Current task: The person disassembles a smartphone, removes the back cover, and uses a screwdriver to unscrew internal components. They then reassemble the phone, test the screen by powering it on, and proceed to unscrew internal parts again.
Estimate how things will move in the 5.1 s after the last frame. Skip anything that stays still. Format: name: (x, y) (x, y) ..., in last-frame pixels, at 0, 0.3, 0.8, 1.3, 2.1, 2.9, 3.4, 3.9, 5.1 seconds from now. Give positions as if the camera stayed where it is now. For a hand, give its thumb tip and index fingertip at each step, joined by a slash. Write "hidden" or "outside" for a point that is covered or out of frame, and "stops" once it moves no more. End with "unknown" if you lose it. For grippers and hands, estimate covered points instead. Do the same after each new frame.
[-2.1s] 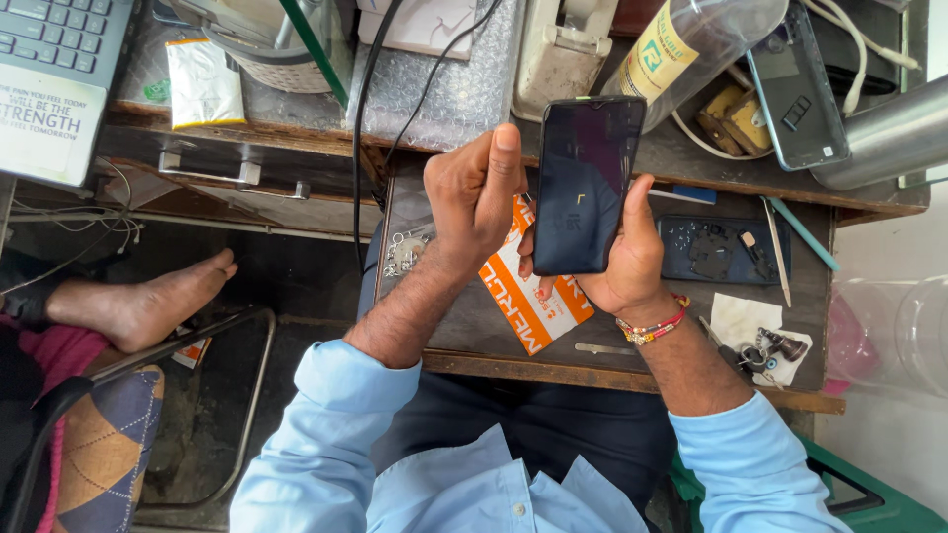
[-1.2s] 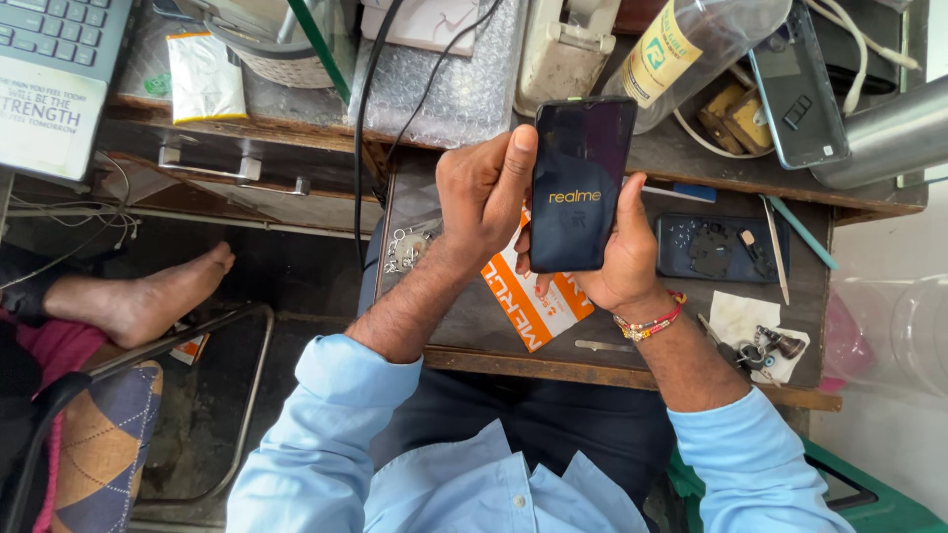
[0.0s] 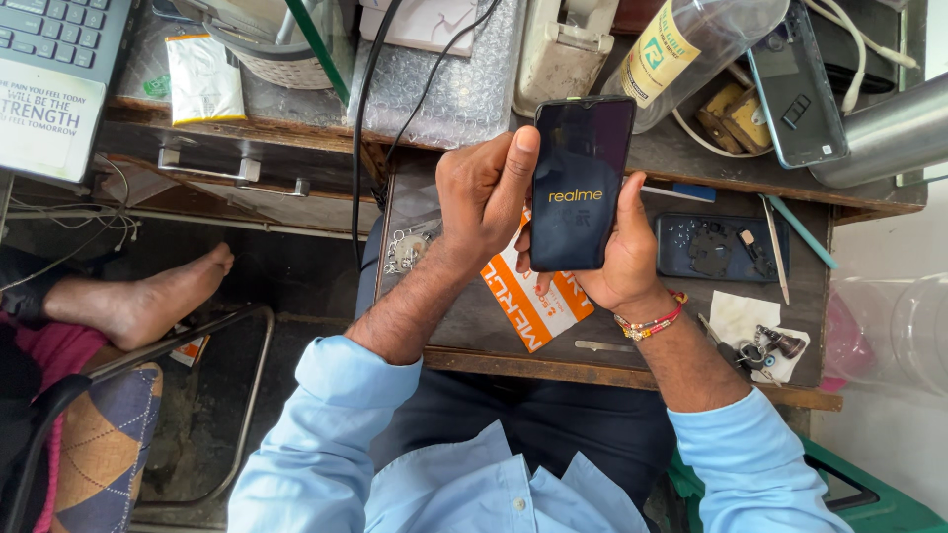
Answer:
black realme smartphone: (579, 185) (579, 185) (580, 183) (579, 183) (578, 185) (579, 184) (585, 182) (581, 183) (562, 196)
left hand: (530, 132)/(521, 183) (530, 133)/(521, 183) (530, 134)/(520, 182) (532, 133)/(517, 184) (533, 134)/(518, 183) (548, 146)/(512, 187) (581, 167)/(524, 184) (560, 149)/(519, 184) (555, 135)/(519, 122)
right hand: (652, 173)/(534, 188) (652, 173)/(535, 187) (653, 173)/(535, 190) (653, 174)/(537, 189) (652, 175)/(539, 190) (653, 176)/(541, 188) (655, 173)/(544, 182) (652, 175)/(543, 180) (627, 188)/(530, 194)

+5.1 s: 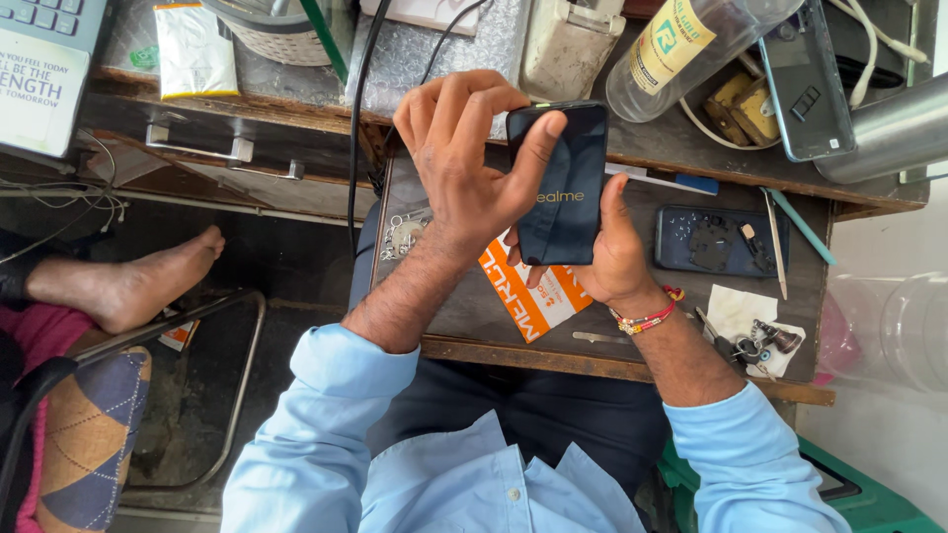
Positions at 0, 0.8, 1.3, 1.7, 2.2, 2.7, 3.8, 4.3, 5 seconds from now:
black realme smartphone: (563, 184) (583, 170) (591, 168) (589, 167) (581, 168) (582, 171) (571, 173) stops
left hand: (560, 118)/(523, 104) (606, 209)/(566, 70) (576, 262)/(497, 114) (564, 204)/(440, 92) (590, 209)/(487, 78) (376, 38)/(414, 69) (518, 123)/(542, 68) (517, 117)/(542, 64) (520, 114)/(544, 63)
right hand: (630, 175)/(531, 181) (661, 166)/(556, 157) (670, 161)/(555, 163) (666, 161)/(546, 173) (658, 160)/(553, 163) (663, 165)/(540, 185) (651, 162)/(531, 177) stops

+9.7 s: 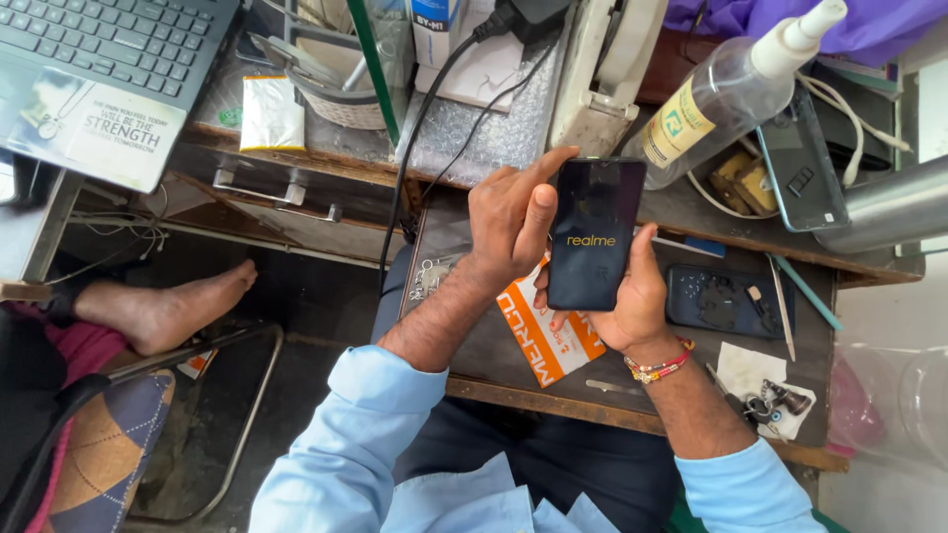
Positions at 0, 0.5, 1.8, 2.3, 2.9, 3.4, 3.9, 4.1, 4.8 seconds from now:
left hand: (551, 183)/(571, 146) (551, 182)/(571, 145) (547, 185)/(571, 147) (533, 181)/(548, 147) (533, 182)/(549, 148) (539, 174)/(560, 140) (539, 175)/(561, 142) (535, 175)/(557, 138) (531, 174)/(553, 136)
right hand: (664, 222)/(553, 234) (666, 223)/(556, 233) (661, 221)/(558, 228) (654, 215)/(547, 240) (650, 219)/(543, 238) (622, 226)/(549, 233) (606, 238)/(551, 234) (603, 258)/(559, 217) (591, 282)/(562, 215)

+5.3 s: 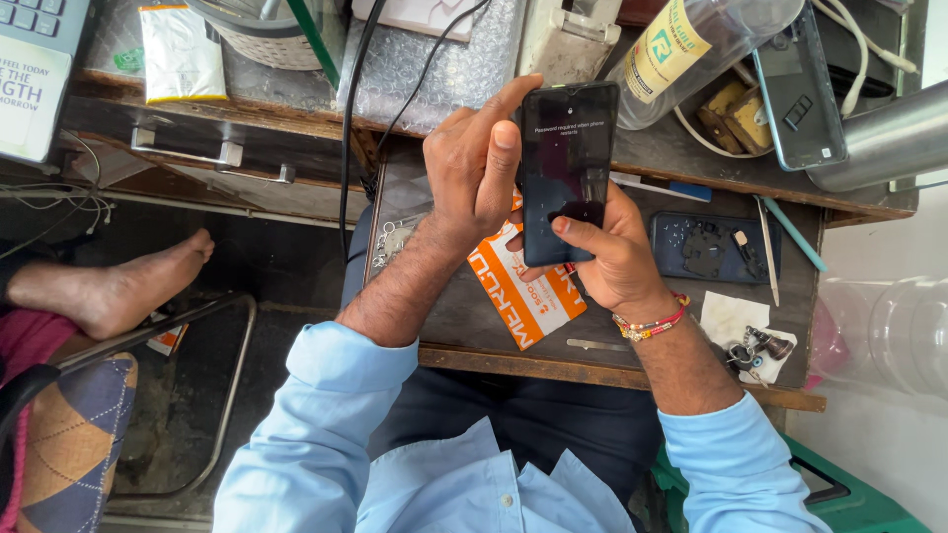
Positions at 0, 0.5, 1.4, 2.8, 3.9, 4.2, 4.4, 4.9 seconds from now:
black realme smartphone: (567, 175) (567, 175) (560, 176) (562, 175) (572, 187) (577, 192) (576, 212) (574, 249)
left hand: (511, 125)/(534, 76) (509, 125)/(532, 77) (502, 122)/(528, 73) (506, 124)/(532, 75) (543, 126)/(545, 82) (531, 124)/(543, 83) (506, 116)/(533, 73) (494, 164)/(536, 165)
right hand: (558, 221)/(545, 174) (574, 215)/(545, 169) (585, 246)/(542, 172) (621, 175)/(537, 171) (628, 187)/(544, 183) (641, 188)/(543, 183) (638, 215)/(543, 212) (643, 247)/(551, 234)

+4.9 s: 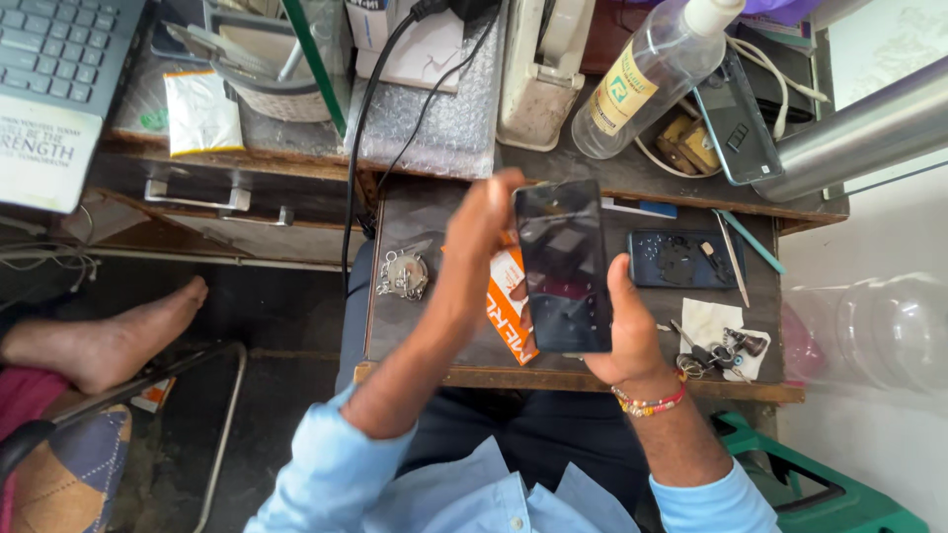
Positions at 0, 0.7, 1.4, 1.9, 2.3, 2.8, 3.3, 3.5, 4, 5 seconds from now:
black realme smartphone: (564, 266) (532, 273) (513, 282) (519, 282) (518, 286) (522, 290) (557, 250) (548, 235) (577, 236) (554, 249)
orange and white Mercury pack: (510, 299) (510, 299) (501, 278) (506, 286) stops
left hand: (490, 195)/(525, 195) (471, 257)/(461, 225) (480, 287)/(491, 224) (482, 289)/(510, 219) (479, 283)/(513, 221) (487, 286)/(518, 218) (512, 224)/(519, 169) (516, 203)/(524, 152) (538, 252)/(560, 201) (527, 220)/(546, 241)
right hand: (624, 259)/(542, 255) (522, 316)/(559, 258) (497, 317)/(544, 264) (507, 317)/(548, 261) (506, 324)/(546, 262) (512, 322)/(543, 268) (612, 260)/(549, 241) (599, 237)/(529, 224) (618, 260)/(568, 223) (599, 258)/(563, 234)

